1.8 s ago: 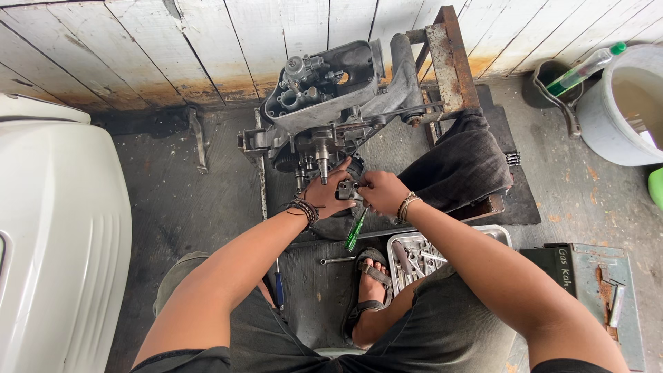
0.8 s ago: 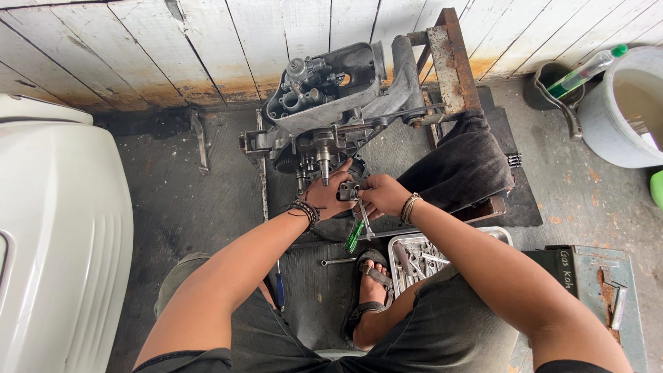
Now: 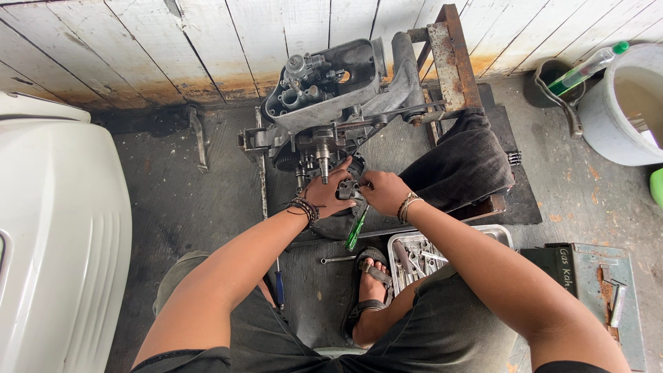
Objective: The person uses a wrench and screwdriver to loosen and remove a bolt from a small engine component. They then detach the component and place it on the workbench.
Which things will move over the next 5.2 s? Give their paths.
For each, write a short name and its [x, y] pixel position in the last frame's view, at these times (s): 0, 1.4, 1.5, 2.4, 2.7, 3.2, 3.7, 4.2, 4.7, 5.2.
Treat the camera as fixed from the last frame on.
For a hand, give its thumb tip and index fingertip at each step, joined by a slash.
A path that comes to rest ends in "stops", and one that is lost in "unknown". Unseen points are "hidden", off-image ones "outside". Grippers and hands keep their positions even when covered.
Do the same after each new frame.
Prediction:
silver combination wrench: [377, 194] [369, 209] [373, 203] [380, 202] [363, 212] [366, 209] [379, 184] [361, 212] [372, 205] [380, 186]

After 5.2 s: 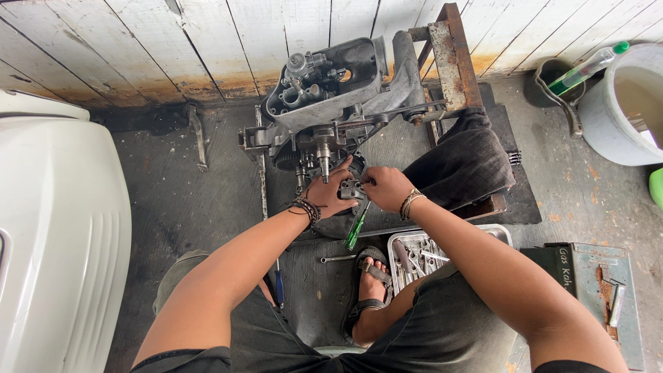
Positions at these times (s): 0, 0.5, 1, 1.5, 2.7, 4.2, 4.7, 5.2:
silver combination wrench: [380, 186] [385, 185] [384, 190] [378, 178] [374, 204] [373, 207] [366, 210] [379, 191]
left hand: [356, 203]/[352, 183] [359, 199]/[352, 181] [356, 197]/[354, 169] [349, 195]/[351, 171] [354, 199]/[351, 187] stops
right hand: [367, 182]/[366, 187] [367, 179]/[369, 176] [366, 179]/[362, 175] [360, 170]/[358, 159] [360, 180]/[358, 188] [362, 185]/[357, 195] [357, 185]/[353, 193] [361, 185]/[364, 195]

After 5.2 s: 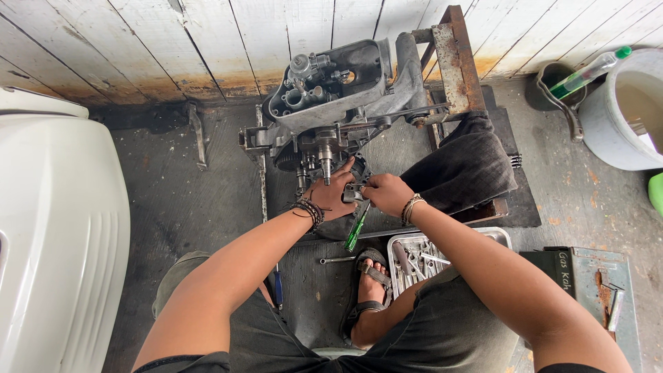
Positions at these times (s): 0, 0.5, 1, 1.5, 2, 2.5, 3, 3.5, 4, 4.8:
silver combination wrench: [381, 194] [384, 208] [365, 216] [381, 191] [386, 187] [363, 212] [371, 211] [380, 192] [384, 199] [366, 205]
left hand: [353, 203]/[352, 188] [357, 203]/[354, 190] [355, 201]/[352, 187] [355, 204]/[353, 187] [362, 200]/[353, 185] [360, 199]/[356, 184] [356, 201]/[353, 186] [356, 201]/[353, 185] [362, 195]/[356, 180] [359, 191]/[359, 162]
right hand: [364, 187]/[366, 197] [370, 187]/[365, 196] [360, 189]/[356, 199] [366, 184]/[369, 195] [371, 186]/[373, 190] [360, 186]/[355, 194] [362, 186]/[361, 197] [365, 184]/[368, 190] [367, 178]/[365, 184] [359, 177]/[355, 186]

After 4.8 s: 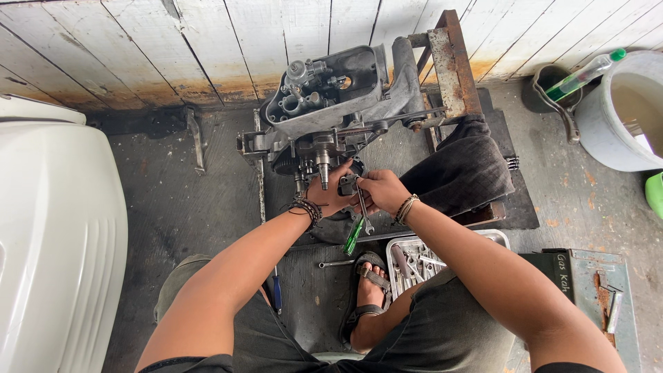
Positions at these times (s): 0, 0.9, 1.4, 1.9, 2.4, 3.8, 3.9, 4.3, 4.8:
silver combination wrench: [364, 208] [380, 183] [371, 207] [363, 212] [378, 186] [366, 208] [364, 209] [379, 193] [381, 186]
left hand: [356, 195]/[356, 166] [357, 199]/[351, 182] stops
right hand: [356, 181]/[353, 189] [363, 182]/[364, 186] [361, 182]/[358, 189] [356, 185]/[353, 194] [360, 182]/[363, 189] [359, 182]/[355, 191] [357, 185]/[354, 195] [363, 186]/[365, 196] [366, 186]/[369, 193]

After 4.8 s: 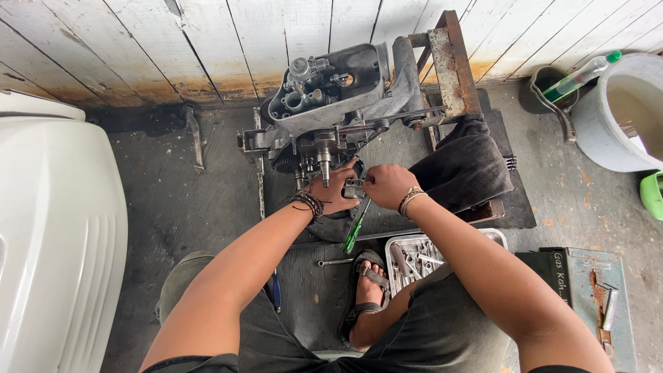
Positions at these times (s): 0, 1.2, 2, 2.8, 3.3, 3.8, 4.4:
silver combination wrench: [383, 183] [383, 189] [380, 199] [381, 200] [385, 182] [369, 197] [377, 201]
left hand: [358, 199]/[356, 184] [354, 199]/[354, 184] [366, 194]/[359, 179] [361, 194]/[358, 178] [364, 192]/[358, 178] [365, 191]/[360, 161] [360, 195]/[357, 183]
right hand: [369, 184]/[372, 190] [366, 186]/[365, 195] [370, 180]/[365, 186] [364, 179]/[363, 187] [371, 170]/[368, 178] [362, 171]/[359, 182] [363, 181]/[362, 192]

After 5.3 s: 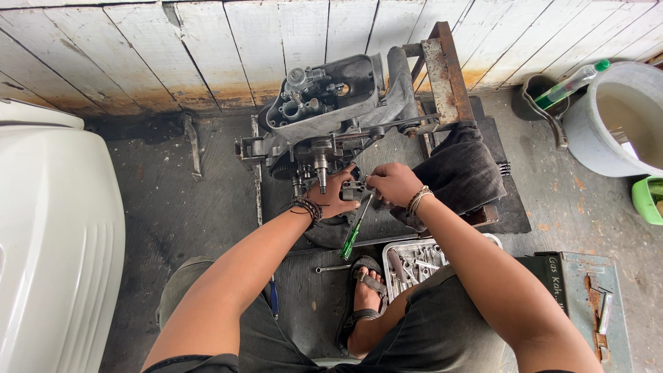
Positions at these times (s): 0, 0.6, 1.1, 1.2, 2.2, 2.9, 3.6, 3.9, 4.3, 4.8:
silver combination wrench: [384, 192] [363, 210] [380, 190] [380, 190] [366, 212] [379, 194] [383, 206] [365, 214] [374, 210] [379, 192]
right hand: [371, 179]/[370, 188] [358, 187]/[354, 195] [363, 185]/[364, 191] [363, 187]/[364, 193] [358, 188]/[356, 194] [364, 185]/[365, 193] [366, 189]/[366, 197] [359, 191]/[355, 199] [359, 192]/[356, 202] [364, 188]/[365, 196]

